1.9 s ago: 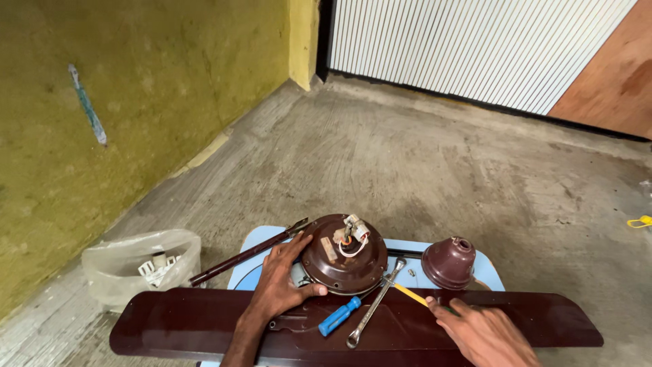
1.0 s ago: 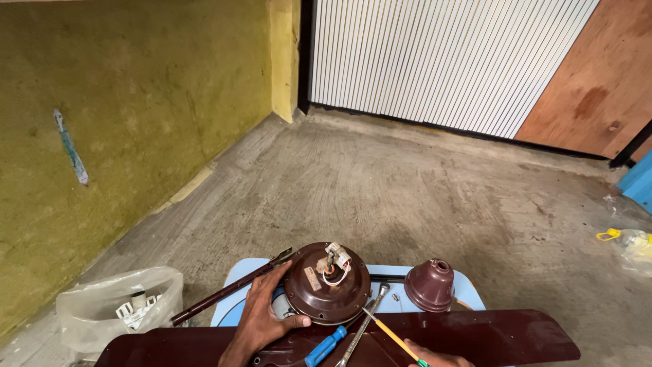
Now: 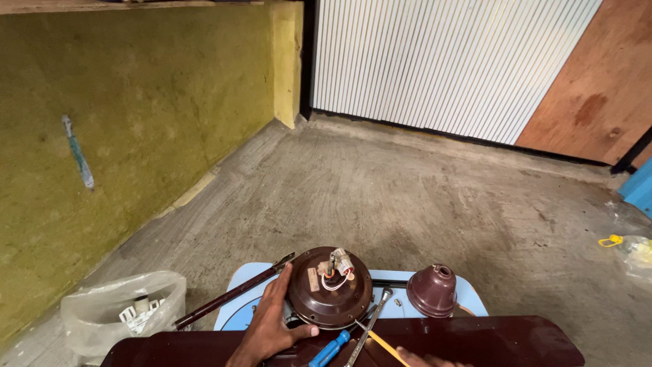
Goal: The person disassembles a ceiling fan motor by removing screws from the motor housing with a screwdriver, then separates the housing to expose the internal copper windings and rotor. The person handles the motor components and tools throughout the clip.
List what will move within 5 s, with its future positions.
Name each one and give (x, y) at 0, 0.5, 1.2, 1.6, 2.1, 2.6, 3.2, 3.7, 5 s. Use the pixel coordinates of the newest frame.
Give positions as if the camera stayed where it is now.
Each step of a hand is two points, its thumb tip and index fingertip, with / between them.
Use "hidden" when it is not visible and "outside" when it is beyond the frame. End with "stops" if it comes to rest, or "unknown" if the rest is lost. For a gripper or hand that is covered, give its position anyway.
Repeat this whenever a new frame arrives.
yellow screwdriver with green handle: (395, 354) (391, 365) outside (399, 366) (403, 364) (403, 355) outside (403, 359) (401, 357)
left hand: (321, 335)/(287, 264) (325, 334)/(287, 267) (325, 337)/(289, 267) (322, 337)/(294, 266) (321, 332)/(290, 260) (315, 333)/(299, 266) (313, 329)/(293, 264) (303, 318)/(294, 263) (315, 328)/(301, 267)
right hand: (412, 363)/(407, 339) outside/(393, 353) outside/(407, 362) outside/(406, 359) outside/(409, 362) outside/(413, 358) outside/(413, 365) outside/(411, 351) outside/(406, 351)

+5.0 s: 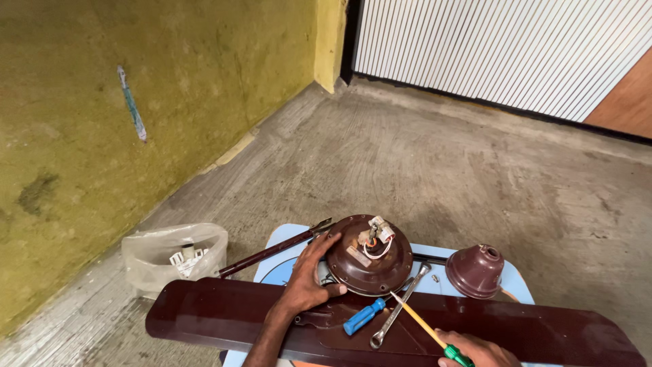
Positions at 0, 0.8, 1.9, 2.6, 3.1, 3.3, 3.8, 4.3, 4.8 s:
yellow screwdriver with green handle: (431, 332) (433, 328) (436, 341) (420, 343) (433, 334) (434, 333) (438, 326) (436, 341) (429, 343)
left hand: (350, 295)/(338, 235) (351, 295)/(347, 254) (376, 266)/(356, 215) (373, 267)/(359, 214) (374, 262)/(365, 230) (376, 267)/(369, 227) (375, 264)/(355, 226) (379, 263)/(343, 222) (345, 253)/(325, 241)
right hand: (441, 358)/(437, 327) (438, 348)/(442, 323) (444, 366)/(451, 343) (428, 362)/(430, 343) (441, 353)/(443, 328) (443, 359)/(440, 330) (449, 354)/(444, 327) outside/(428, 338) outside/(432, 341)

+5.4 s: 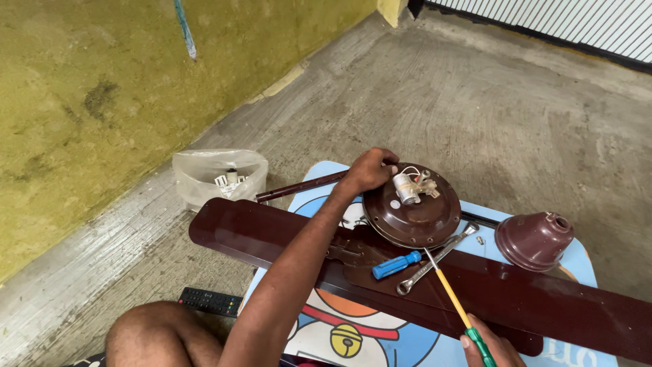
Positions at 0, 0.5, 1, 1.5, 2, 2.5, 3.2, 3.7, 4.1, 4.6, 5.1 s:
yellow screwdriver with green handle: (458, 307) (475, 293) (469, 307) (465, 300) (494, 297) (495, 293) (493, 293) (501, 286) (507, 279) (511, 256) (506, 250)
blue-handled screwdriver: (396, 265) (396, 265) (396, 265) (407, 263) (368, 254) (297, 183) (315, 188) (318, 175) (323, 164) (353, 159) (356, 160)
left hand: (396, 169)/(396, 158) (396, 180)/(392, 168) (400, 177)/(394, 163) (407, 277)/(391, 257) (344, 260)/(349, 251) (303, 181)/(298, 181) (318, 186)/(320, 183) (326, 179)/(322, 172) (330, 172)/(325, 166) (352, 162)/(338, 151) (355, 161)/(341, 152)
right hand: (468, 338)/(476, 320) (489, 320)/(490, 293) (477, 333)/(477, 306) (470, 329)/(477, 308) (500, 317)/(506, 299) (496, 310)/(501, 289) (496, 309)/(501, 291) (506, 305)/(509, 281) (517, 303)/(517, 278) (537, 276)/(527, 263) (533, 272)/(521, 263)

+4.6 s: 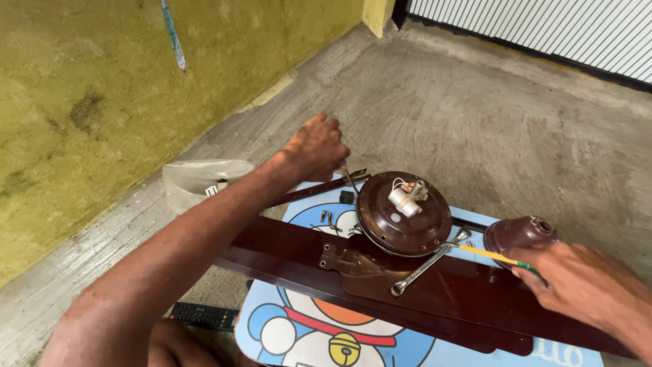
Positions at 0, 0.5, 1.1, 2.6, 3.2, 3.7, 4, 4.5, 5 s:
yellow screwdriver with green handle: (499, 258) (495, 252) (489, 252) (469, 269) (488, 291) stops
blue-handled screwdriver: (342, 166) (345, 167) (350, 173) (325, 229) hidden hidden hidden hidden hidden
left hand: (342, 170)/(327, 159) (344, 169)/(330, 160) (342, 173)/(339, 160) (334, 229)/(318, 229) (372, 255)/(353, 192) (379, 259)/(359, 192) (377, 263)/(357, 197) (373, 255)/(363, 195) (358, 223)/(362, 203)
right hand: (525, 277)/(515, 265) (521, 274)/(510, 265) (506, 274)/(498, 263) (473, 276)/(479, 265) (451, 193)/(457, 192) (438, 207)/(452, 194) (440, 208)/(459, 193) (439, 206)/(453, 196) (450, 210)/(455, 220)

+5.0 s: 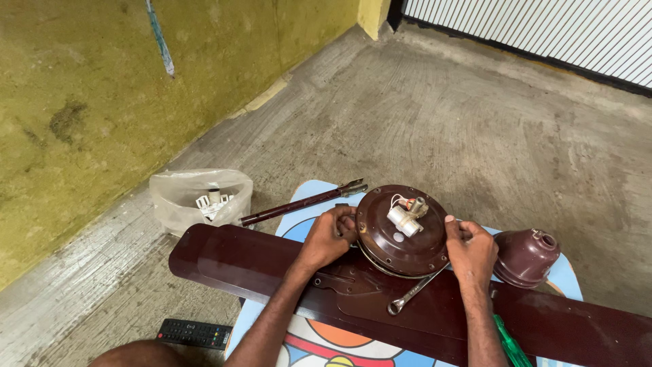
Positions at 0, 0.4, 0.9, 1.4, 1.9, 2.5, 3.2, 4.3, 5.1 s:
yellow screwdriver with green handle: (493, 311) (493, 311) (493, 311) (493, 311) (486, 275) (469, 295) (464, 291) (467, 284) (471, 271)
left hand: (355, 235)/(359, 214) (352, 235)/(360, 212) (350, 231)/(358, 214) (348, 227)/(356, 208) (358, 237)/(358, 212) (346, 233)/(356, 205) (348, 234)/(357, 205) (354, 228)/(362, 198) (353, 238)/(356, 204)
right hand: (449, 220)/(453, 229) (448, 220)/(448, 222) (449, 221)/(448, 224) (468, 237)/(471, 235) (476, 271)/(479, 262) (448, 268)/(453, 239) (432, 294)/(459, 268) (453, 291)/(459, 267) (461, 284)/(460, 261)

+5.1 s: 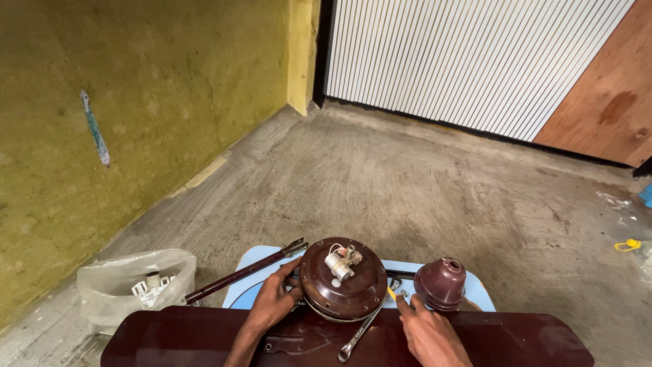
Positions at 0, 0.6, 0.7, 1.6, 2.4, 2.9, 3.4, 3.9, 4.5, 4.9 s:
yellow screwdriver with green handle: (396, 300) (398, 300) (399, 300) (404, 309) (431, 334) (430, 334) (426, 330) (419, 327) (416, 313) (418, 309)
blue-handled screwdriver: hidden hidden hidden hidden hidden (282, 299) (276, 303) (257, 314) (280, 288) (280, 278)
left hand: (301, 293)/(300, 259) (298, 289)/(300, 259) (299, 289)/(301, 259) (296, 289)/(301, 263) (294, 283)/(295, 274) (298, 309)/(296, 271) (275, 314)/(268, 301) (265, 316)/(258, 310) (279, 296)/(277, 278) (269, 288)/(257, 291)
right hand: (404, 317)/(400, 295) (413, 322)/(402, 297) (411, 320)/(403, 295) (407, 321)/(408, 302) (458, 365)/(441, 340) (440, 352)/(436, 334) (434, 349)/(432, 329) (424, 342)/(422, 326) (421, 332)/(415, 303) (424, 328)/(416, 303)

